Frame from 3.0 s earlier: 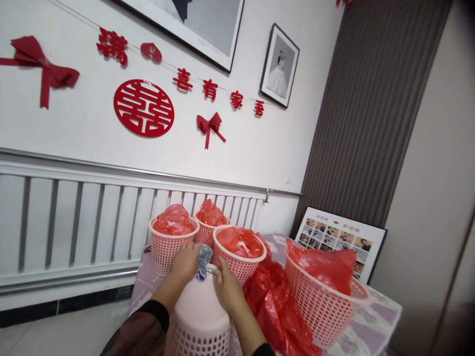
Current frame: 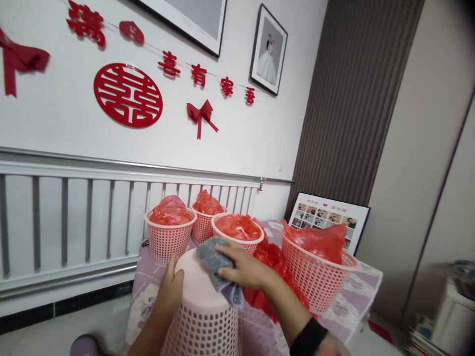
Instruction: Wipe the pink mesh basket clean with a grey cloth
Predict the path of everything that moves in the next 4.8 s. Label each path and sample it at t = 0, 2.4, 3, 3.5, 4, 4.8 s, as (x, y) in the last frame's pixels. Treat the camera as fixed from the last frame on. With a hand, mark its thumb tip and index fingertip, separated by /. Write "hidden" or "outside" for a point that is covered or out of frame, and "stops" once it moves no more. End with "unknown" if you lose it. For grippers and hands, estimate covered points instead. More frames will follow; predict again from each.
empty pink mesh basket: (203, 310) (198, 325) stops
grey cloth: (220, 267) (215, 273) outside (204, 341) (234, 303) (237, 289)
right hand: (218, 276)/(212, 246) (215, 297)/(209, 278) outside outside/(197, 351) (226, 326)/(231, 303) (236, 299)/(229, 283)

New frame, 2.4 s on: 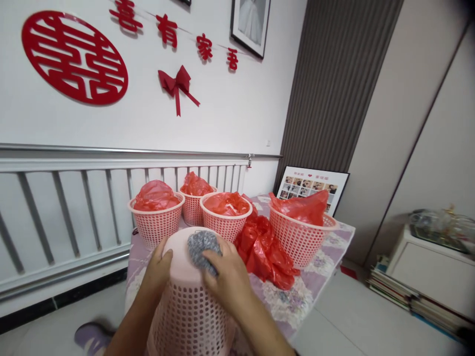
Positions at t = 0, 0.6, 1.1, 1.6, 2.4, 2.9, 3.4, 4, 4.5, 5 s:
empty pink mesh basket: (191, 297) (193, 299) (190, 298) (191, 297) (192, 298) (179, 302) (166, 305) (157, 302) (146, 295) (146, 288)
grey cloth: (203, 249) (229, 343) (200, 308) (224, 273) (228, 260) (224, 325) (206, 349) (226, 349) (204, 329) (214, 329)
left hand: (168, 247)/(165, 236) (171, 247)/(166, 237) (171, 247)/(164, 237) (170, 246)/(165, 236) (170, 246)/(166, 237) (162, 245)/(162, 235) (160, 247)/(150, 231) (146, 288)/(145, 258) (127, 281)/(126, 253) (97, 305)/(97, 267)
right hand: (204, 271)/(197, 255) (234, 348)/(236, 329) (193, 348)/(193, 317) (218, 293)/(222, 273) (227, 268)/(221, 256) (220, 326)/(218, 306) outside/(204, 341) (235, 337)/(225, 330) (210, 311)/(200, 310) (212, 310)/(204, 302)

